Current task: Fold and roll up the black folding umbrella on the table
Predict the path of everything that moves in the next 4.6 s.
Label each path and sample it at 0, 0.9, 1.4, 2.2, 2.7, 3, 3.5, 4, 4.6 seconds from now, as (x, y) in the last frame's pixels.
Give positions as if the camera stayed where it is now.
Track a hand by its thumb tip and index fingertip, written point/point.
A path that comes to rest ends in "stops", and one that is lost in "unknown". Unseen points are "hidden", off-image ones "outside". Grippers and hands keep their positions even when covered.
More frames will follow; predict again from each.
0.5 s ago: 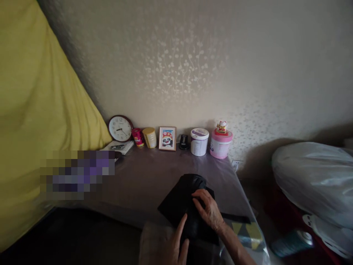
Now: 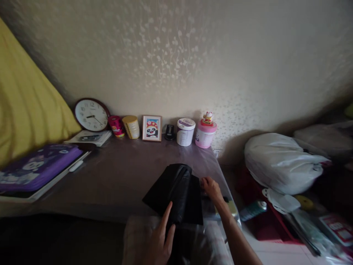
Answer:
right hand: (203, 179)/(201, 180) (193, 176)/(190, 182) (193, 178)/(190, 184) (205, 179)/(200, 180) (195, 175)/(192, 173) (191, 177)/(190, 173) (182, 192)/(180, 192) (183, 208)/(180, 199) (185, 222)/(180, 220)

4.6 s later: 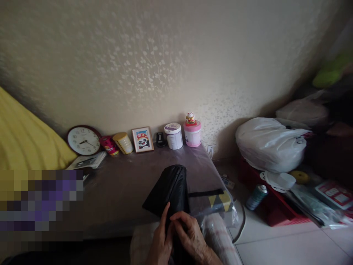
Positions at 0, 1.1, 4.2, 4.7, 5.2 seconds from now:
black folding umbrella: (173, 196) (173, 193) (184, 206) (186, 206) (188, 205)
left hand: (169, 221)/(169, 205) (168, 220)/(163, 204) (196, 247)/(187, 232) unknown
right hand: (178, 219)/(172, 219) (193, 181)/(188, 179) (187, 190)/(192, 180) unknown

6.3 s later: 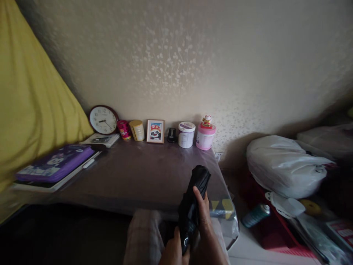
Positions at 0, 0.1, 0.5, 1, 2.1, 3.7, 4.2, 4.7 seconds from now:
black folding umbrella: (192, 204) (193, 204) (193, 205) (191, 204) (189, 203) (185, 195) (170, 193) (154, 191)
left hand: (187, 247)/(178, 228) (188, 249)/(178, 228) (188, 249)/(183, 228) (181, 231)/(173, 206) unknown
right hand: (196, 189)/(195, 185) (196, 190)/(195, 186) (196, 189)/(193, 187) (195, 188)/(198, 186) (192, 187)/(195, 185) (192, 204)/(189, 197) unknown

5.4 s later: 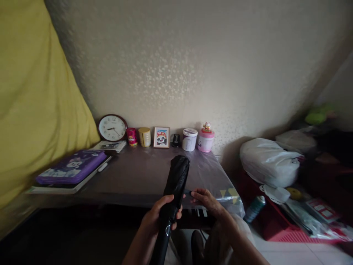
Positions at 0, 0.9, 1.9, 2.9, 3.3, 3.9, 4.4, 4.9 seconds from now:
black folding umbrella: (174, 193) (174, 180) (180, 175) (185, 180) (190, 184) (200, 186) (191, 179) (185, 173)
left hand: (172, 195)/(183, 195) (178, 183)/(177, 184) (182, 178)/(182, 180) (190, 187)/(187, 181) (191, 188)/(189, 190) (204, 201)/(197, 185) (187, 199)/(180, 184) (181, 189)/(172, 178)
right hand: (192, 193)/(193, 197) (185, 176)/(189, 182) (192, 172)/(189, 173) (189, 179)/(189, 178) (196, 178)/(194, 178) (200, 165)/(202, 165) (198, 154)/(199, 155) (204, 150)/(196, 153)

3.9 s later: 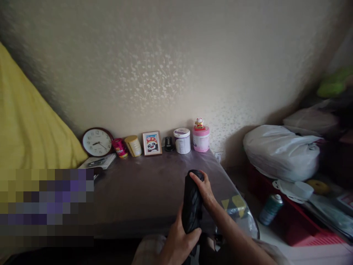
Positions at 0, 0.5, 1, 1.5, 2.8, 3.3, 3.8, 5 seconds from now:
black folding umbrella: (192, 203) (181, 193) (172, 187) (180, 191) (179, 189) (182, 190) (184, 192) (175, 195)
left hand: (197, 227)/(189, 202) (176, 224)/(169, 202) (166, 213)/(158, 196) (176, 219)/(167, 203) (172, 216)/(169, 193) (173, 217)/(175, 208) unknown
right hand: (191, 174)/(195, 172) (188, 159)/(191, 159) (194, 153)/(187, 158) (187, 159)/(186, 160) (183, 167)/(192, 162) (202, 154)/(195, 159) (189, 162)/(188, 164) (179, 175)/(176, 174)

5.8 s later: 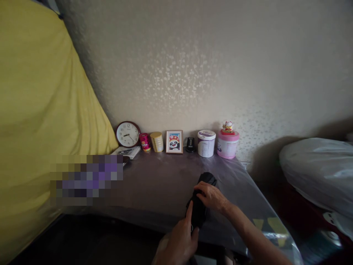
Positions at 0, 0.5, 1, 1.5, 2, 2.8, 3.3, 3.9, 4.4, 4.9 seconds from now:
black folding umbrella: (201, 202) (200, 202) (200, 203) (200, 200) (204, 192) (212, 202) (210, 201) (202, 190) (207, 186) (200, 183)
left hand: (196, 229)/(190, 203) (196, 228)/(191, 201) (195, 227)/(190, 202) (197, 223)/(190, 202) (198, 215)/(198, 215) (201, 234)/(195, 202) (201, 230)/(196, 209) (191, 217)/(190, 223) (194, 217)/(201, 225) (197, 211)/(193, 213)
right hand: (200, 195)/(193, 192) (200, 195)/(193, 195) (201, 195)/(197, 194) (226, 193)/(225, 195) (222, 173)/(217, 174) (220, 171)/(220, 171) (226, 170)/(223, 170) (235, 182)/(234, 182) unknown

